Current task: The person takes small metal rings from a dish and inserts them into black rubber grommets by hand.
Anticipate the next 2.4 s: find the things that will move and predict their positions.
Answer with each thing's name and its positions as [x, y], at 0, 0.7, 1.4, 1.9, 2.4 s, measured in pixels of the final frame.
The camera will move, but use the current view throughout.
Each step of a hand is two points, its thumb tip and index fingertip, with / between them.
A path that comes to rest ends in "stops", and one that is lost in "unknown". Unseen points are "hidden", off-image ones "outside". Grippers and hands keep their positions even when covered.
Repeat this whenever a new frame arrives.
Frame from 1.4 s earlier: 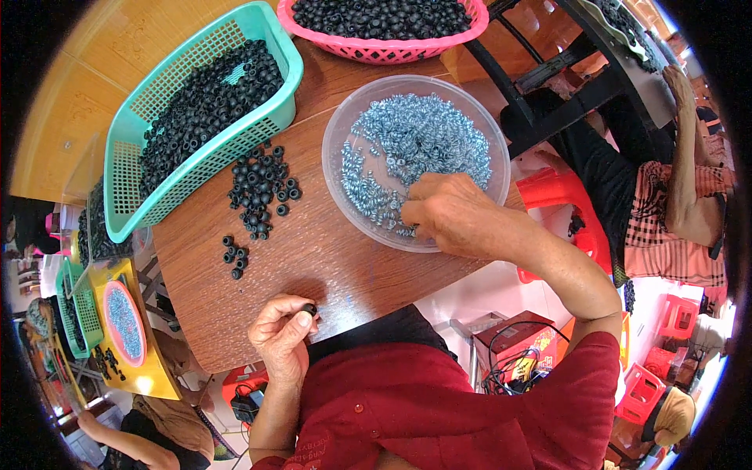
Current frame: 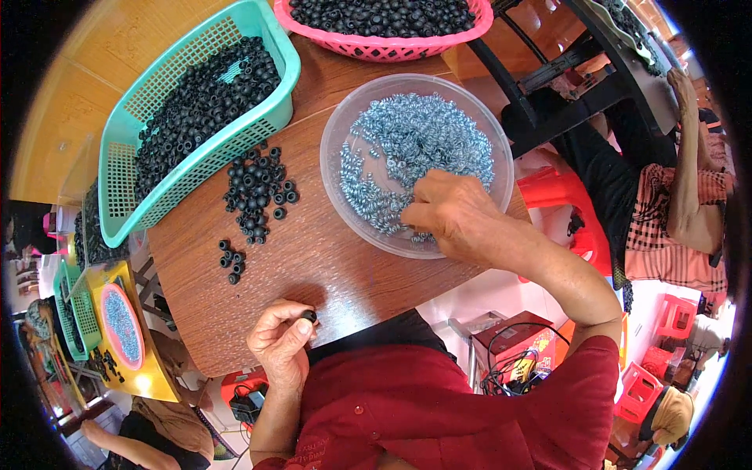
right hand: [430, 228]/[426, 225] [434, 235]/[432, 229] [426, 232]/[426, 228] [434, 221]/[432, 213] [448, 233]/[443, 229]

